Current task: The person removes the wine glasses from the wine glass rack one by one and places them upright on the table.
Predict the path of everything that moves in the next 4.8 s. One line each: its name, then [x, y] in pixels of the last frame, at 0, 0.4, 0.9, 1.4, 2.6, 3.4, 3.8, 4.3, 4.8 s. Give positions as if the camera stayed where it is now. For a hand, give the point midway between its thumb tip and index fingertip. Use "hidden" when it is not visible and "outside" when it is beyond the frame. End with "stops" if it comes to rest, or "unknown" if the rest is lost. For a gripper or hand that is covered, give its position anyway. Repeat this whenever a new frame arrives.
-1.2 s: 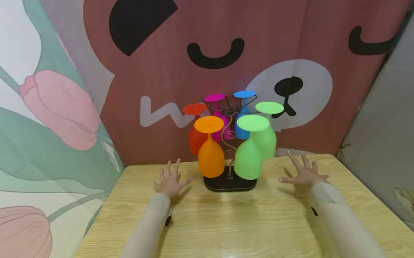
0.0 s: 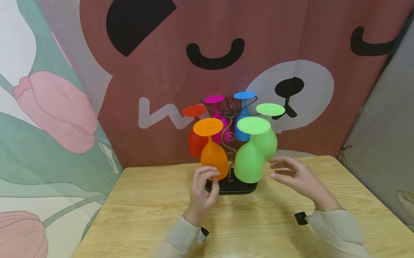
green plastic wine glass: [250, 153] [250, 153] [249, 152] [248, 151] [250, 147] [260, 149] [264, 152] [266, 160] [270, 172]
left hand: [219, 176] [241, 174] [244, 170] [244, 168] [244, 161] [254, 163] [258, 168] [259, 176] [262, 183]
right hand: [272, 168] [263, 164] [260, 163] [261, 161] [262, 157] [270, 159] [274, 162] [275, 169] [278, 179]

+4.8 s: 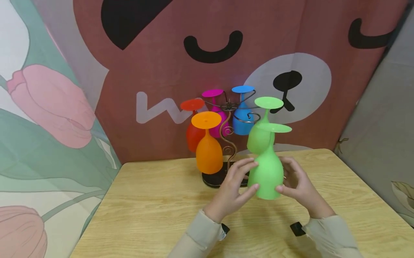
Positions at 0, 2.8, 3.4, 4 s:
green plastic wine glass: [268, 166] [248, 182] [242, 178] [238, 177]
left hand: [260, 176] [246, 182] [238, 178] [234, 177]
right hand: [276, 172] [256, 178] [249, 175] [245, 176]

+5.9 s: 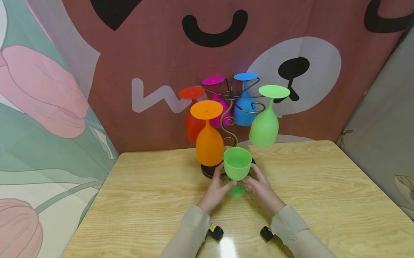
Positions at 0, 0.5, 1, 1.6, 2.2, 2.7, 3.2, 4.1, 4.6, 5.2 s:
orange plastic wine glass: [209, 136] [209, 136] [209, 136] [209, 136] [209, 136] [208, 137] [207, 136] [211, 134] [219, 136] [219, 143]
left hand: [233, 171] [231, 171] [225, 168] [197, 156] [193, 146] [202, 150] [200, 149] [203, 147] [210, 149] [209, 156]
right hand: [244, 169] [248, 168] [253, 166] [263, 151] [235, 142] [219, 142] [217, 141] [221, 140] [229, 143] [229, 150]

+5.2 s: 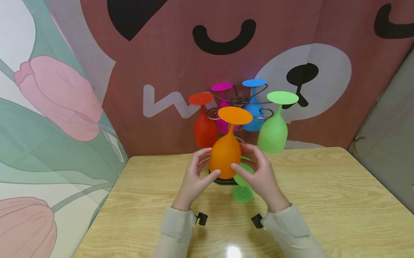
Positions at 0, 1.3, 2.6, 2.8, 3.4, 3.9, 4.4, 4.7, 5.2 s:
orange plastic wine glass: [227, 147] [221, 170] [215, 174] stops
left hand: [217, 160] [210, 157] [205, 158] [205, 161] [206, 166] [206, 168] [207, 170] [207, 169] [209, 167]
right hand: [237, 155] [232, 166] [231, 164] [230, 163] [224, 169] [221, 172] stops

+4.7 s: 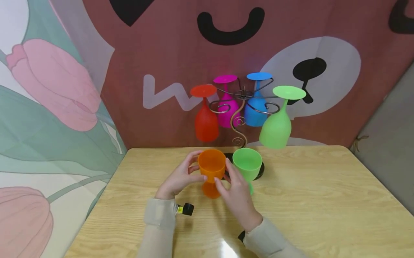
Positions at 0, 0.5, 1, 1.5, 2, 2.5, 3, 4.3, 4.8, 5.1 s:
left hand: [208, 164] [210, 163] [210, 161] [208, 161] [208, 160] [202, 155] [190, 133] [202, 124] [204, 122] [205, 123]
right hand: [221, 169] [223, 168] [224, 170] [223, 173] [224, 176] [239, 148] [227, 127] [214, 124] [218, 122] [221, 122]

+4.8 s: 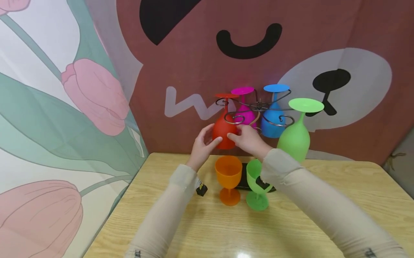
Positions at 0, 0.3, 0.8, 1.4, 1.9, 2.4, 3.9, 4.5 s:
red plastic wine glass: [224, 125] [227, 125] [226, 129] [219, 130] [213, 132] [204, 138] [199, 162] [200, 170]
left hand: [220, 131] [221, 131] [219, 135] [213, 138] [207, 141] [200, 147] [190, 154] [188, 157]
right hand: [233, 131] [235, 131] [234, 136] [227, 137] [221, 139] [214, 145] [212, 157] [212, 159]

